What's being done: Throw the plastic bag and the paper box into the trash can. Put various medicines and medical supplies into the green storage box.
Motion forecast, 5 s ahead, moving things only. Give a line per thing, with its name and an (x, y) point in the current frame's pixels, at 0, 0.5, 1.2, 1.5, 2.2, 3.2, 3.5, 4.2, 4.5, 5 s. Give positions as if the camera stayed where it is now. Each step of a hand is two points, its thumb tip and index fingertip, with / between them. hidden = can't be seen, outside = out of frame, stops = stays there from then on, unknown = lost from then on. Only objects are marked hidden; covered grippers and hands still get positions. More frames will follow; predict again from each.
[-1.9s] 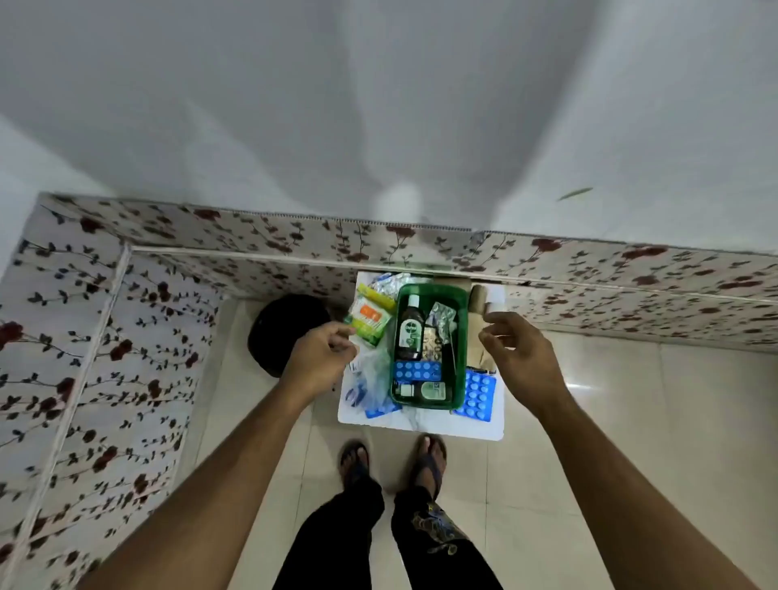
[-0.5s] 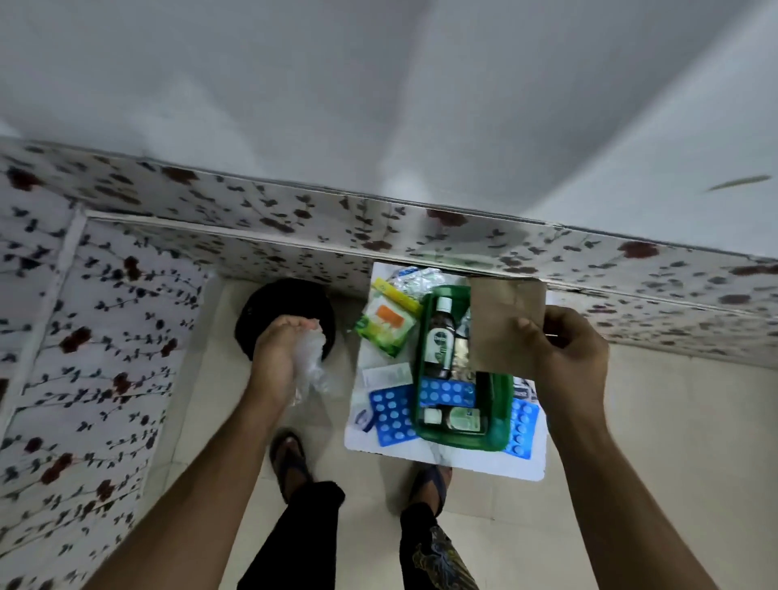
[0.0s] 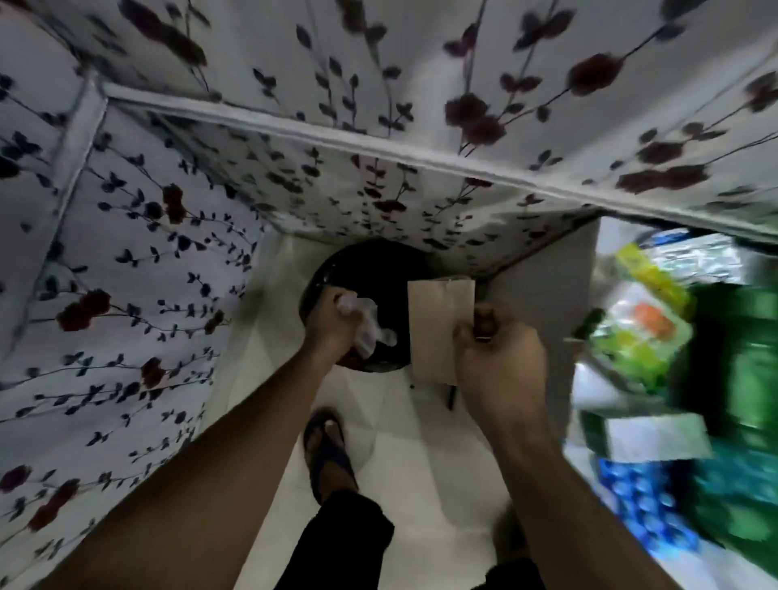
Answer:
clear plastic bag: (365, 324) (381, 304) (381, 304) hidden hidden hidden hidden hidden hidden hidden
flat brown paper box: (439, 330) (396, 313) (365, 307) stops
small white medicine box: (650, 437) (650, 437) (650, 437) (650, 438) (650, 440) outside outside stops
left hand: (362, 311)/(357, 303) (331, 288)/(336, 291) (345, 336)/(355, 337) (478, 410)/(494, 410) (643, 483)/(631, 447) outside outside (709, 341)/(749, 334) (638, 338)/(630, 318) (638, 335)/(593, 329)
right hand: (461, 319)/(458, 312) (409, 311)/(398, 315) (425, 332)/(431, 314) (706, 472)/(678, 417) outside outside outside outside outside outside

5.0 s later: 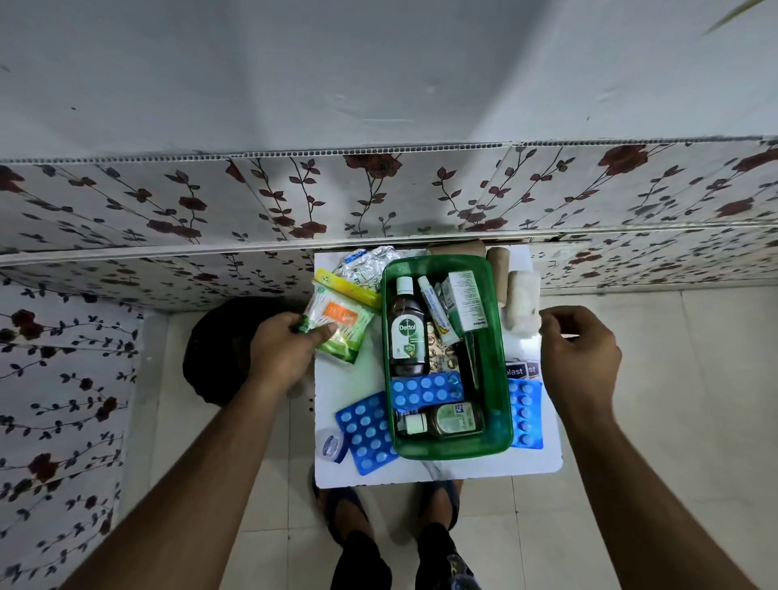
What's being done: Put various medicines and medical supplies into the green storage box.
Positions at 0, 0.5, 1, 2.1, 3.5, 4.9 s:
green and yellow cotton swab pack: (339, 316) (318, 306) (459, 378) (468, 400) stops
white gauze roll: (523, 303) (527, 298) (558, 315) (417, 392) (411, 401) (411, 401)
blue pill blister pack: (368, 432) (368, 432) (368, 432) (368, 432) (378, 435) (438, 317)
blue pill blister pack: (525, 414) (525, 414) (525, 414) (525, 414) (525, 414) (553, 378)
left hand: (336, 325)/(321, 329) (308, 313)/(300, 306) (445, 380)/(429, 381) (329, 355)/(341, 352) (361, 415)/(355, 410) (431, 305)/(419, 286)
right hand: (548, 317)/(544, 312) (518, 306)/(536, 299) (554, 318)/(563, 316) (425, 396)/(433, 372) (544, 362)/(539, 351) (574, 358)/(580, 350)

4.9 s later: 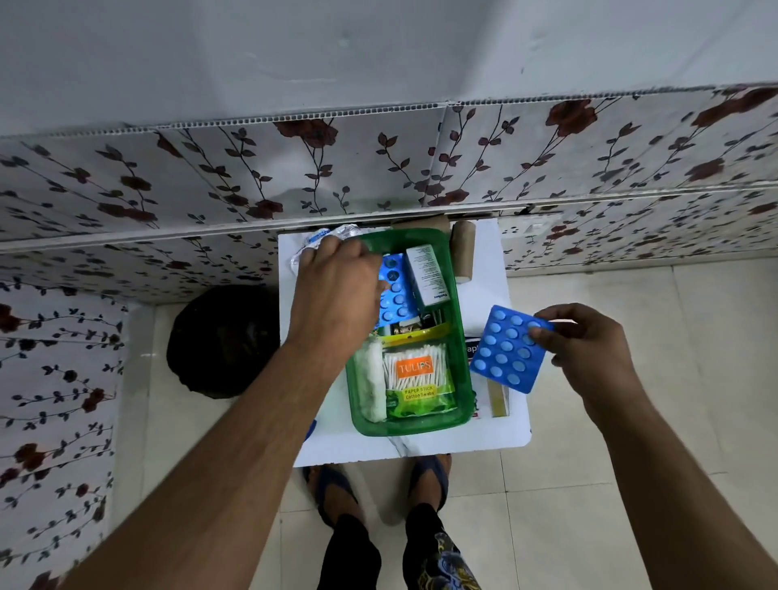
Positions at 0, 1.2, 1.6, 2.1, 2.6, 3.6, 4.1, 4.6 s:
blue pill blister pack: (512, 349) (375, 291) (381, 293) (381, 293) (381, 293) (381, 293) hidden hidden
small jar with blue lid: (310, 428) (310, 428) (300, 429) (296, 327) (429, 343) (434, 327) stops
Hansaplast plaster packet: (485, 387) (485, 387) (485, 387) (485, 387) (487, 371) (528, 328) (371, 296) (368, 293)
left hand: (384, 279)/(374, 261) (273, 358)/(282, 344) (309, 447)/(309, 409) (311, 334)/(298, 305) (441, 343)/(425, 328) (324, 302)/(336, 295) (282, 348)/(296, 337) (277, 335)/(289, 325)
right hand: (533, 329)/(539, 320) (393, 310)/(386, 277) (477, 306)/(468, 294) (478, 369)/(509, 347) (491, 367)/(508, 352) (545, 322)/(558, 308) (385, 294)/(404, 257) (387, 314)/(390, 280)

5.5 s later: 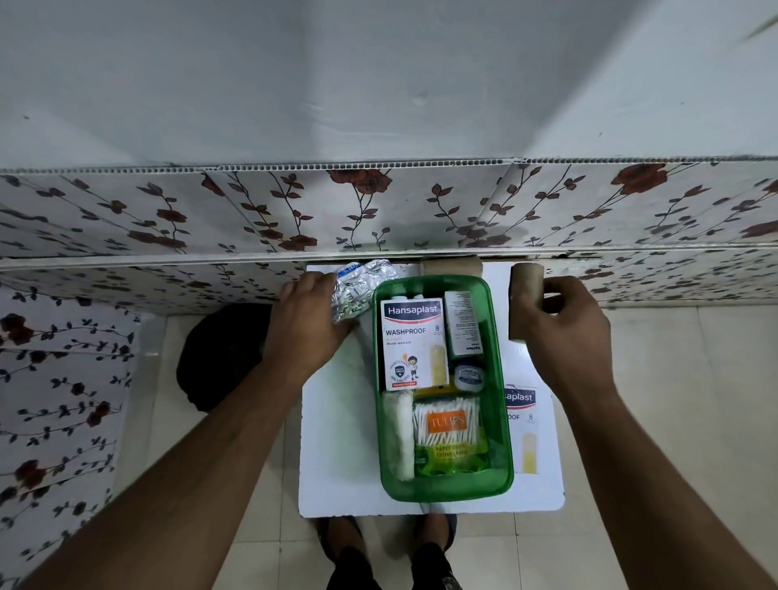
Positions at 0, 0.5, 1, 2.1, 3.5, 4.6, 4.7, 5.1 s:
silver foil pill strips: (359, 288) (291, 307) (479, 430) stops
brown bandage roll: (525, 300) (524, 331) (545, 354) (418, 445) stops
brown bandage roll: (451, 266) (451, 266) (451, 266) (451, 266) (490, 284) (392, 346) (396, 339) (396, 339)
left hand: (354, 322)/(336, 284) (283, 327)/(270, 340) (456, 434)/(438, 400) (310, 388)/(325, 382) (328, 331)/(344, 327) (310, 367)/(326, 361) (310, 368)/(326, 360) (333, 373)/(349, 371)
right hand: (529, 282)/(528, 292) (522, 314)/(529, 315) (548, 335)/(548, 337) (422, 435)/(422, 417) (505, 304)/(513, 285) (413, 347)/(419, 341) (484, 344)/(486, 332) (499, 428)/(539, 406)

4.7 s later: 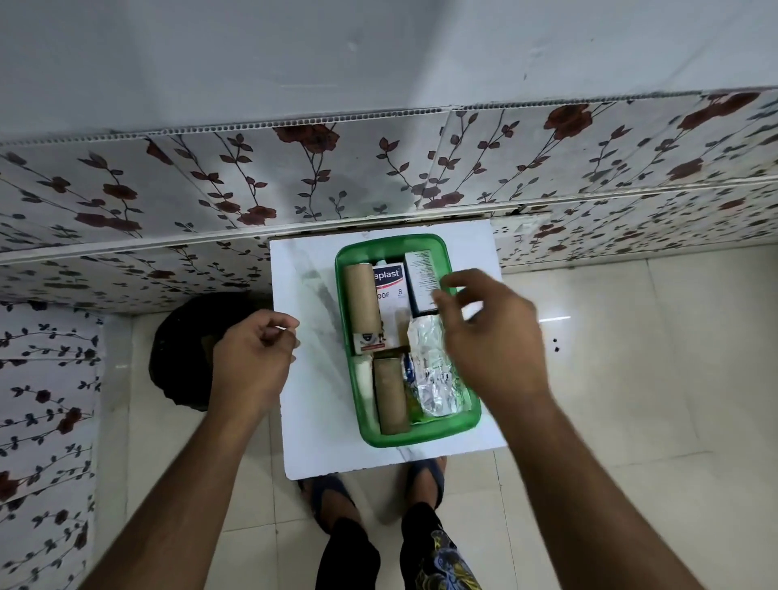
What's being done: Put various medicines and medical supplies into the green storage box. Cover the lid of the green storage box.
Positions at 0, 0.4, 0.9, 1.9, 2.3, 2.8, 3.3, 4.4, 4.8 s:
Hansaplast plaster packet: (486, 369) (485, 366) (500, 310) (419, 347) (427, 349) (427, 349) (427, 349) hidden hidden
green storage box: (407, 339) (407, 339) (407, 339) (407, 339) (407, 339) (483, 317) (405, 332) stops
green lid with yellow label: hidden hidden hidden hidden hidden (389, 344) (290, 346) (401, 334) (406, 332)
left hand: (282, 334)/(297, 326) (305, 338)/(321, 334) (298, 340)/(315, 333) (294, 352)/(310, 344) (312, 358)/(326, 352) (370, 344)/(356, 360) (289, 330)/(275, 357) (337, 311)/(353, 309) (343, 315)/(357, 306)
right hand: (442, 289)/(445, 280) (468, 376)/(503, 352) (509, 302)/(507, 293) (421, 371)/(422, 327) (457, 346)/(464, 354) (545, 330)/(540, 355) (458, 344)/(461, 361) (451, 268)/(451, 250) (461, 276)/(443, 270)

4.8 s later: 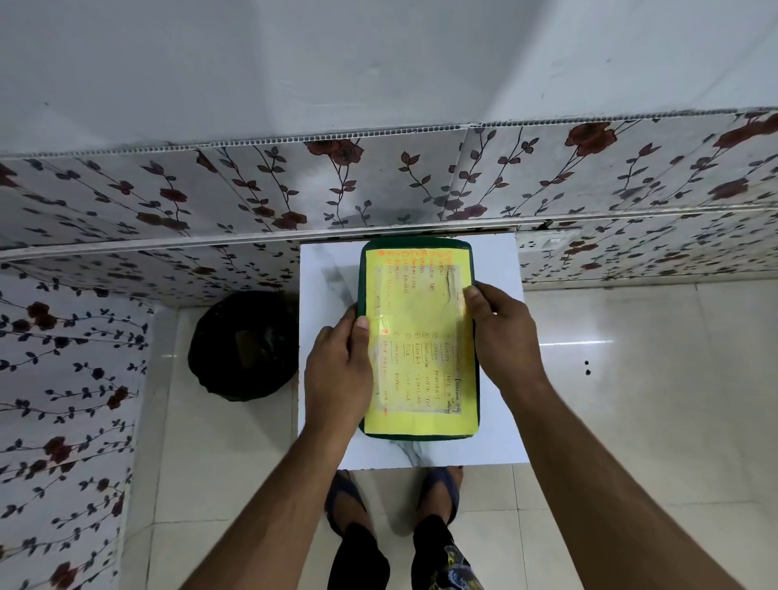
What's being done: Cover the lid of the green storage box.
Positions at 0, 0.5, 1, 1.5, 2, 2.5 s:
left hand: (358, 318)/(373, 311) (361, 269)/(363, 259) (379, 223)/(388, 252) (375, 337)/(377, 326) (384, 417)/(376, 391) (383, 420)/(379, 383)
right hand: (475, 287)/(459, 280) (466, 260)/(461, 250) (462, 229)/(440, 246) (455, 330)/(451, 317) (444, 417)/(455, 380) (445, 408)/(455, 370)

